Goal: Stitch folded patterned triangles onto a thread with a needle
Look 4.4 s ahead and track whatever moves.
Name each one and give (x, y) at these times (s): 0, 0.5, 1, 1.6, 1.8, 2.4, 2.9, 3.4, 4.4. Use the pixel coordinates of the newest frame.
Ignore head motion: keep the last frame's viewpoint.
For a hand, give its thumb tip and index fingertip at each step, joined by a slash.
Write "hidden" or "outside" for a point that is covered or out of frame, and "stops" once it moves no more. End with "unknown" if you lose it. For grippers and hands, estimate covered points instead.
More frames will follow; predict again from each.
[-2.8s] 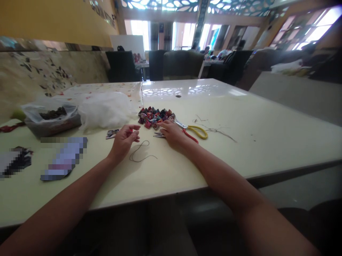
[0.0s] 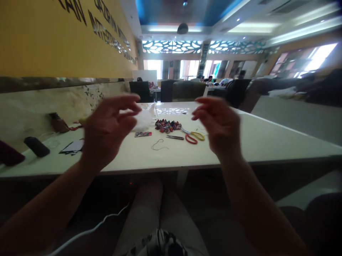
needle with thread: (158, 145) (158, 145) (157, 142) (156, 138) (156, 139) (156, 136) (156, 136) (153, 136) (165, 136)
left hand: (117, 136)/(115, 120) (144, 148)/(144, 149) (144, 151)/(146, 153) (145, 137)/(144, 135) (159, 133)/(156, 135) (157, 131)/(153, 136) (155, 131)/(151, 134) (145, 129)/(145, 130) (157, 132)/(153, 135)

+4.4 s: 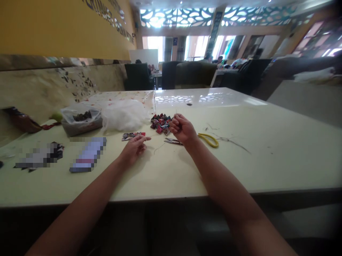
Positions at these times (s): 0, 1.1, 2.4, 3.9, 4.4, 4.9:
needle with thread: (161, 144) (164, 139) (153, 136) (158, 135) (161, 124) (160, 127)
left hand: (149, 137)/(145, 141) (154, 138)/(150, 143) (150, 137)/(144, 142) (141, 135)/(142, 139) (131, 132)/(131, 132) (138, 137)/(139, 137)
right hand: (172, 115)/(179, 118) (164, 115)/(169, 119) (167, 115)/(172, 119) (180, 114)/(184, 116) (194, 110)/(195, 113) (164, 127)/(167, 131)

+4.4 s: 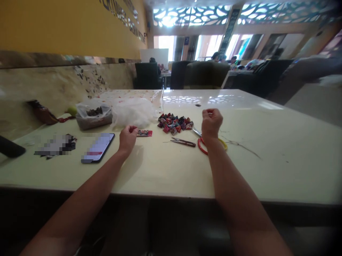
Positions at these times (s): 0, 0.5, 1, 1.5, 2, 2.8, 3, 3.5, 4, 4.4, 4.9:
needle with thread: (168, 123) (168, 126) (163, 133) (163, 135) (163, 138) stops
left hand: (138, 129)/(138, 129) (145, 135)/(145, 135) (144, 133)/(145, 134) (143, 133)/(144, 135) (139, 128)/(141, 130) (147, 135)/(147, 135) (145, 135)/(146, 135) (148, 136)/(148, 135) (147, 136)/(147, 135) (145, 135)/(147, 135) (145, 134)/(145, 136)
right hand: (204, 111)/(204, 114) (171, 126)/(174, 130) (166, 134)/(169, 138) (164, 136)/(167, 140) stops

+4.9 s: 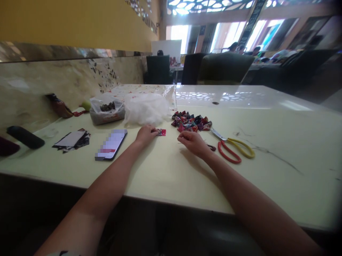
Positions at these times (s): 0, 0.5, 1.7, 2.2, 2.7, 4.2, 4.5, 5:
patterned fabric piece: (160, 132) (160, 132) (172, 135) (178, 136) stops
left hand: (157, 133)/(158, 134) (155, 133)/(156, 136) (166, 128)/(164, 128) (175, 135)/(175, 126) (174, 134)/(173, 131) (173, 132)/(169, 131) stops
right hand: (178, 139)/(180, 142) (179, 139)/(181, 143) (175, 134)/(176, 136) (178, 132)/(182, 137) (176, 132)/(179, 130) (179, 132)/(181, 135) stops

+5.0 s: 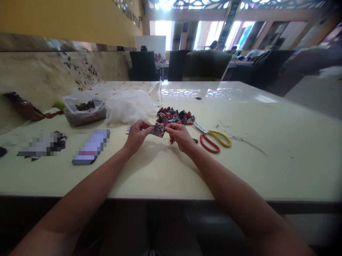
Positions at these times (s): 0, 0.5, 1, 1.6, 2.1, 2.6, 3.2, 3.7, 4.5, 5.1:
left hand: (155, 128)/(150, 128) (156, 128)/(151, 129) (154, 127)/(150, 128) (155, 129)/(149, 124) (158, 130)/(156, 129) (157, 128)/(154, 131) (158, 130)/(155, 132) (162, 131)/(160, 133) stops

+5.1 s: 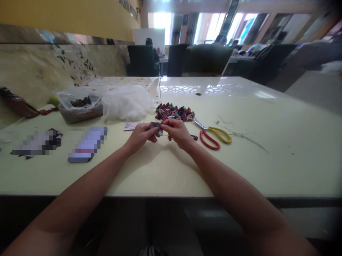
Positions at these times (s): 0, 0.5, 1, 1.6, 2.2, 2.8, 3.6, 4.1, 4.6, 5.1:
left hand: (161, 128)/(160, 131) (160, 128)/(159, 132) (159, 129)/(153, 136) (158, 129)/(152, 135) (157, 124)/(155, 127) (156, 124)/(154, 128) (159, 125)/(156, 129) stops

